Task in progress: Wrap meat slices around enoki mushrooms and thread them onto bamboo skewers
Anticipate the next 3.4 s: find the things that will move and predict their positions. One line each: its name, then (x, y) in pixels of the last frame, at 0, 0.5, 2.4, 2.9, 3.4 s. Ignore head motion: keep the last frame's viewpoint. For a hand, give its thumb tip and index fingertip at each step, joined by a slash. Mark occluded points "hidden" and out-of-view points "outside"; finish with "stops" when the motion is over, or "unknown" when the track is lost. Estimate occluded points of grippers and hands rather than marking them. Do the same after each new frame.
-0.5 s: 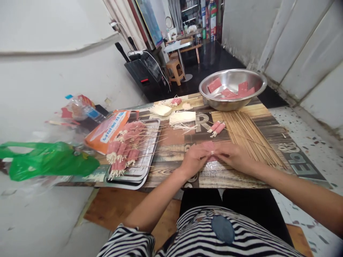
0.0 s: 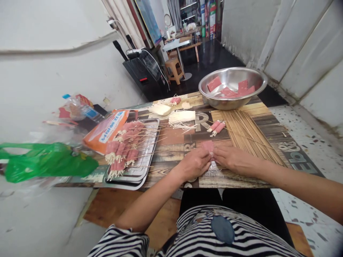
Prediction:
left hand: (212, 162)/(210, 162) (212, 159)/(212, 157) (207, 154)/(205, 156) (205, 154)/(207, 151) (203, 154)/(204, 157)
right hand: (216, 161)/(213, 161) (211, 155)/(211, 157) (208, 151)/(206, 152) unknown

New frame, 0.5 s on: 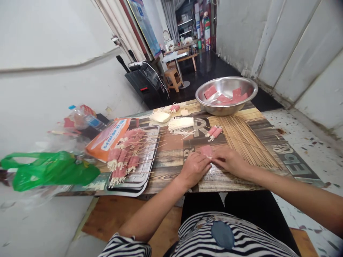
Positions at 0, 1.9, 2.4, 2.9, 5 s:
left hand: (211, 163)/(211, 162) (207, 158)/(205, 161) (205, 159)/(206, 156) (202, 159)/(203, 161) (204, 148)/(206, 149)
right hand: (210, 159)/(211, 162) (207, 156)/(206, 156) unknown

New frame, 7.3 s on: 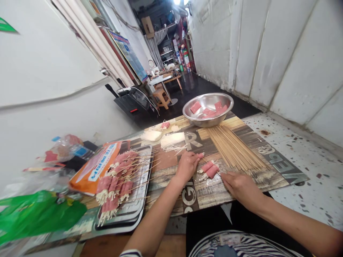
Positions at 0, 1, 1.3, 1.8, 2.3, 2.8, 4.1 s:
pink meat slice: (200, 156) (198, 157) (198, 152) (197, 147) (195, 150) stops
bamboo skewer with meat and enoki rolls: (210, 169) (203, 162) (202, 156) (201, 150) stops
single bamboo skewer: hidden hidden hidden hidden hidden (230, 131) (209, 151)
left hand: (200, 157)/(202, 157) (204, 163)/(200, 160) (202, 157)/(199, 152) (205, 154)/(198, 148) (201, 155)/(200, 150) (201, 153)/(198, 149) (196, 153)/(199, 147)
right hand: (225, 178)/(223, 182) (217, 171)/(215, 174) (213, 160)/(214, 164) (228, 136)/(233, 139) (237, 136)/(240, 140) (237, 135)/(239, 137) (214, 153)/(214, 149)

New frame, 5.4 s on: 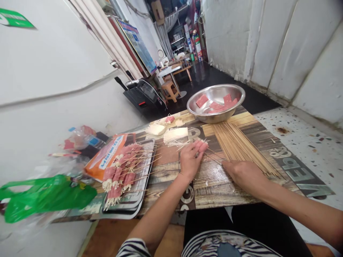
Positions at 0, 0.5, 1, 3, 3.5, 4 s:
bamboo skewer with meat and enoki rolls: (202, 146) (202, 146) (202, 146) (203, 147) (210, 143) (201, 140)
single bamboo skewer: (214, 160) (214, 160) (213, 160) (211, 155) (220, 151) (213, 148)
left hand: (202, 151)/(203, 144) (202, 151)/(204, 145) (202, 151)/(204, 146) (195, 146)/(197, 142) unknown
right hand: (230, 168)/(225, 168) (231, 170)/(225, 169) (229, 168)/(226, 171) (219, 158)/(221, 160) (225, 155)/(227, 158) (221, 153)/(224, 155)

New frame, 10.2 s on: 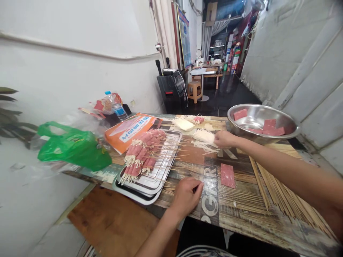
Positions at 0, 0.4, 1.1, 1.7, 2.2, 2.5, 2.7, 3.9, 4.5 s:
small bunch of enoki mushrooms: (207, 138) (208, 136) (213, 143) (226, 153) (228, 153) (235, 151) (239, 148) (234, 143) (242, 140)
left hand: (203, 181)/(205, 187) (214, 143)/(214, 141) (213, 136)/(211, 140) (231, 143)/(229, 145) (241, 141)/(238, 147) (245, 153)/(239, 156) (243, 153)/(235, 156) (237, 155)/(233, 156) unknown
right hand: (217, 142)/(218, 147) (216, 141)/(218, 146) (217, 147)/(216, 148) (229, 142)/(230, 143) (241, 137)/(244, 138) (248, 141)/(247, 142) (244, 147)/(241, 143) (225, 143)/(238, 147) (243, 148)/(254, 153)

